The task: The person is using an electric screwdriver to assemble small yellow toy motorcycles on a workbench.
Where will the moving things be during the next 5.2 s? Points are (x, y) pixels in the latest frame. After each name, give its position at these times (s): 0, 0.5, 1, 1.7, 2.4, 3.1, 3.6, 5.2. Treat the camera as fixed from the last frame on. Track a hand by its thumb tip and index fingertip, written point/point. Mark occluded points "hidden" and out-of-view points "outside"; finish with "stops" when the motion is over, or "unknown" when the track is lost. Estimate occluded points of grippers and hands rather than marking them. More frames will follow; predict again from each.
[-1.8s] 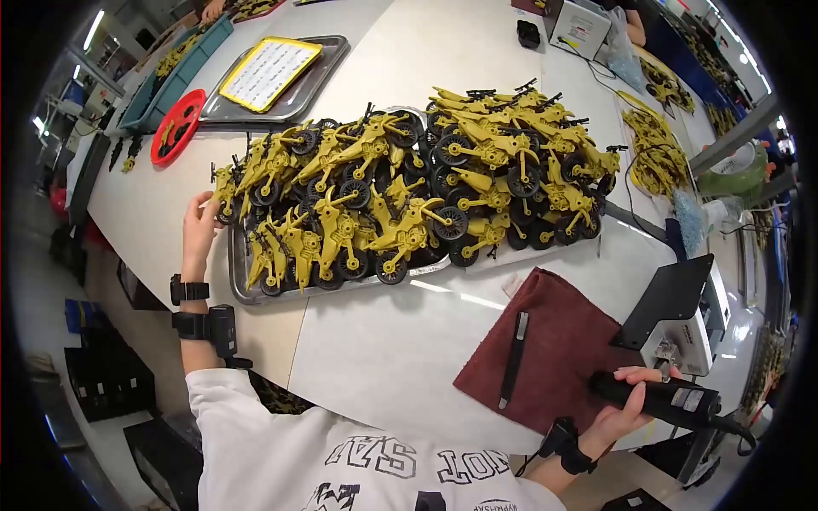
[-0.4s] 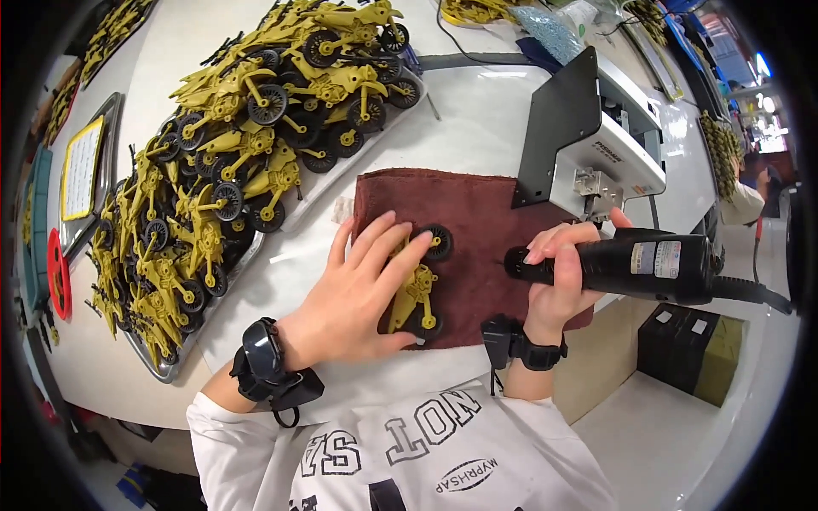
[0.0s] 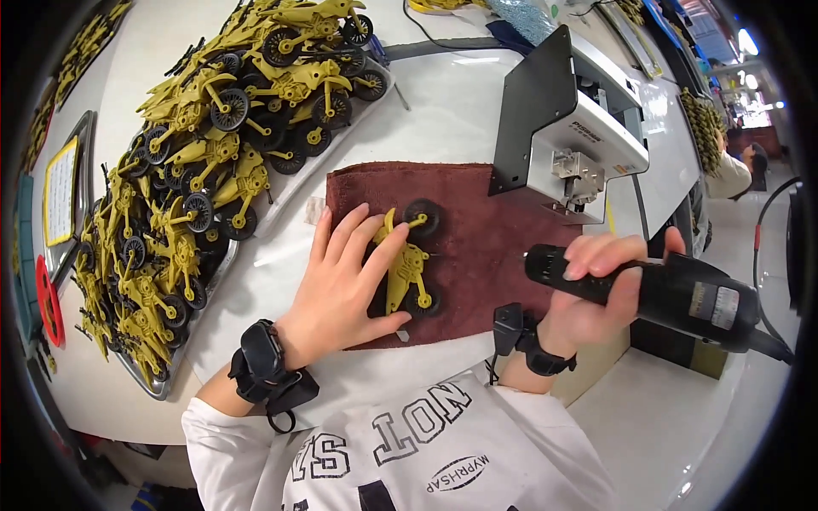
black electric screwdriver: (645, 290) (719, 236) (699, 287) (579, 375) (541, 360) (712, 248) (710, 262) (698, 182)
left hand: (401, 314)/(405, 225) (399, 322)/(402, 235) (403, 320)/(407, 235) (401, 322)/(414, 247) (403, 323)/(415, 248) (401, 322)/(417, 265) (398, 319)/(415, 260) unknown
right hand: (638, 275)/(676, 221) (757, 286)/(730, 169) (740, 363)/(735, 213) (592, 462)/(619, 288) (503, 443)/(546, 296) (761, 321)/(748, 194) (740, 320)/(731, 195) (740, 205)/(696, 139)

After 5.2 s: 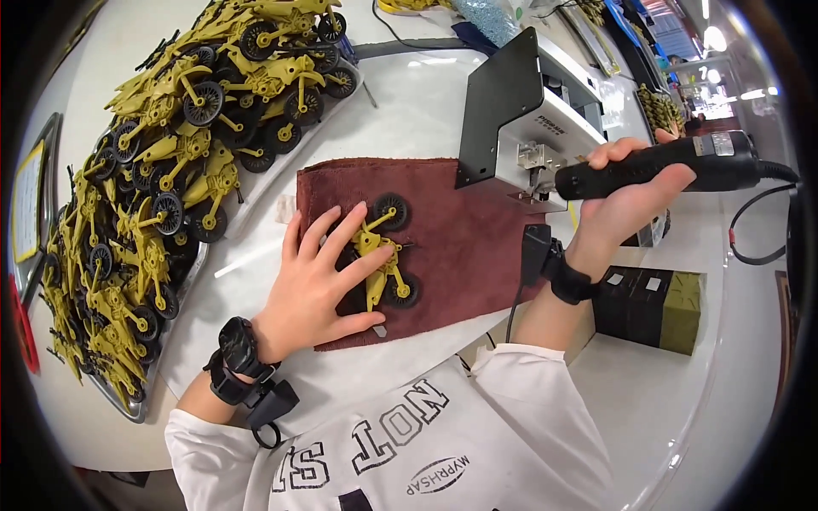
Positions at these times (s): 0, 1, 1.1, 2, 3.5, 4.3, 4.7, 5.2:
black electric screwdriver: (658, 167) (480, 374) (461, 391) (681, 182) (555, 232) (604, 270) (570, 252) (662, 258)
right hand: (699, 183)/(655, 130) (468, 453)/(445, 297) (448, 463)/(423, 324) (723, 200)/(685, 134) (552, 296)/(501, 149) (650, 316)/(625, 205) (596, 287)/(568, 193) (709, 325)/(707, 201)

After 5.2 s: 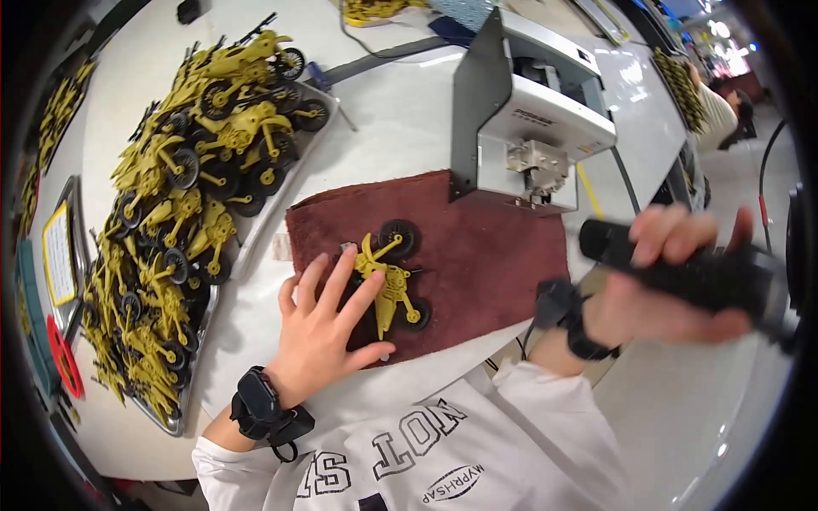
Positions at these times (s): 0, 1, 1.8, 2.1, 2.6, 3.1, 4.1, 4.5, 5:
black electric screwdriver: (684, 268) (571, 281) (450, 279) (421, 285) (719, 286) (668, 242) (468, 179) (635, 287) (623, 249)
yellow toy motorcycle: (386, 281) (390, 282) (382, 285) (386, 283) (388, 280) (391, 281) (391, 281) (400, 279) (356, 350)
left hand: (382, 346)/(376, 277) (391, 339)/(373, 254) (392, 328)/(377, 246) (393, 327)/(381, 249) (393, 328)/(382, 249) (393, 325)/(380, 248) (392, 326)/(381, 257) (399, 322)/(389, 253) (369, 393)/(317, 303)
right hand: (737, 356)/(737, 186) (648, 369)/(570, 144) (442, 384)/(404, 169) (400, 366)/(381, 207) unknown

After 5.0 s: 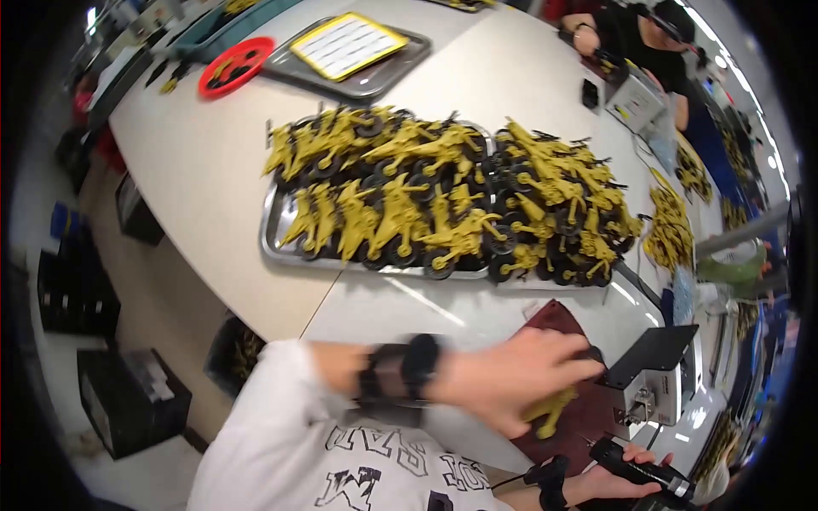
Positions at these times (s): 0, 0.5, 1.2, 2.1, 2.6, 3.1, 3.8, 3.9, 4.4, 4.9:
black electric screwdriver: (642, 470) (639, 452) (627, 478) (621, 485) (630, 477) (684, 475) (659, 460) (637, 472) (610, 451) (610, 441)
yellow toy motorcycle: (280, 151) (280, 151) (289, 151) (550, 377) (552, 384) (562, 385) (553, 384) stops
left hand: (511, 422)/(578, 360) (215, 260)/(178, 214) (283, 148)/(271, 123) (539, 387)/(576, 350) (516, 411)/(569, 362) (522, 415)/(570, 374) (517, 407)/(566, 377) (516, 406)/(568, 376) (510, 404)/(566, 377) (501, 408)/(566, 377)
right hand: (660, 484)/(673, 447) (661, 460)/(666, 422) (648, 489)/(659, 456) (638, 504)/(648, 467) (648, 496)/(658, 458) (696, 495)/(714, 456) (670, 489)/(692, 438) outside/(678, 444) (568, 496)/(637, 425) (553, 479)/(614, 408)

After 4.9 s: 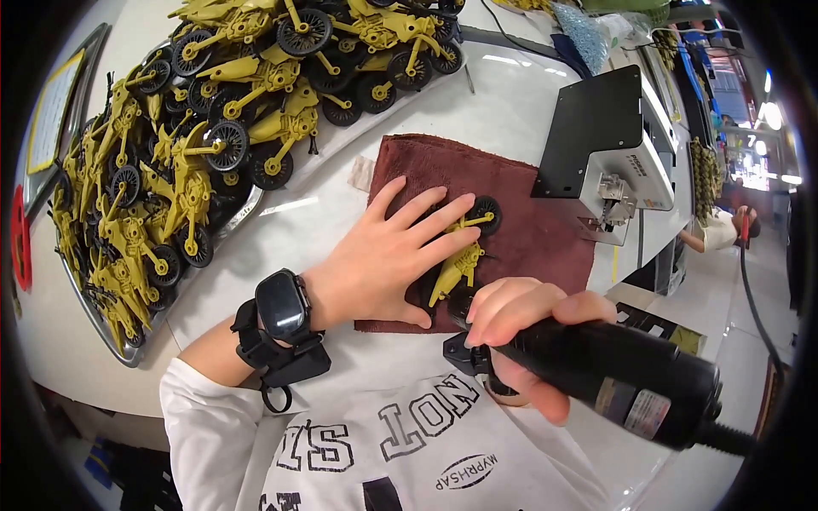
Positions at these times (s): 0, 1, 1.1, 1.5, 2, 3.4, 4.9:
black electric screwdriver: (591, 362) (653, 367) (637, 373) (610, 360) (610, 338) (714, 244) (654, 299)
yellow toy motorcycle: (461, 255) (476, 250) (475, 249) (466, 248) (464, 240) (479, 249) (472, 246)
left hand: (421, 316)/(475, 234) (445, 316)/(465, 225) (443, 313)/(465, 227) stops
right hand: (527, 438)/(572, 309) (654, 432)/(692, 304) (616, 446)/(671, 315) (581, 430)/(634, 302) (566, 408)/(626, 287) (741, 253)/(727, 205) (635, 317)/(675, 211)

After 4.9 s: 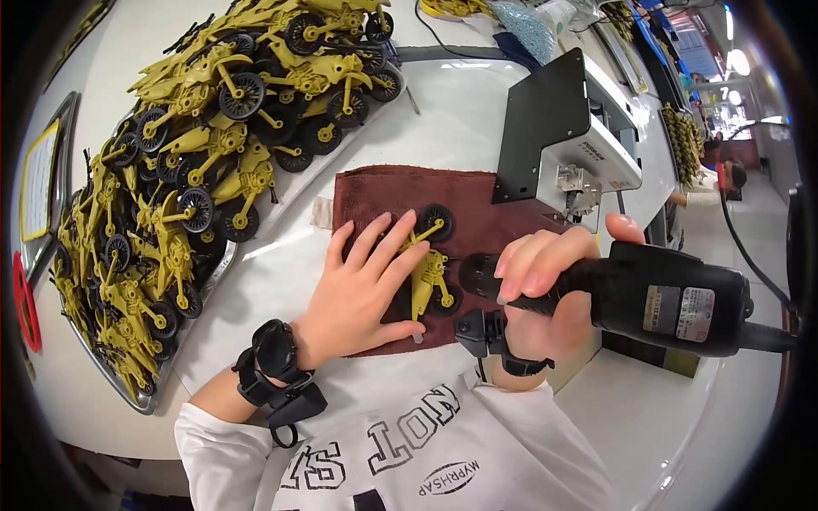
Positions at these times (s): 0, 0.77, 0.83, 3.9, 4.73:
black electric screwdriver: (607, 290) (585, 270) (585, 270) (702, 220) (686, 195)
right hand: (583, 314)/(622, 192) (567, 284)/(602, 182) (575, 283)/(608, 187) (711, 197)/(723, 170) (666, 162)/(684, 150)

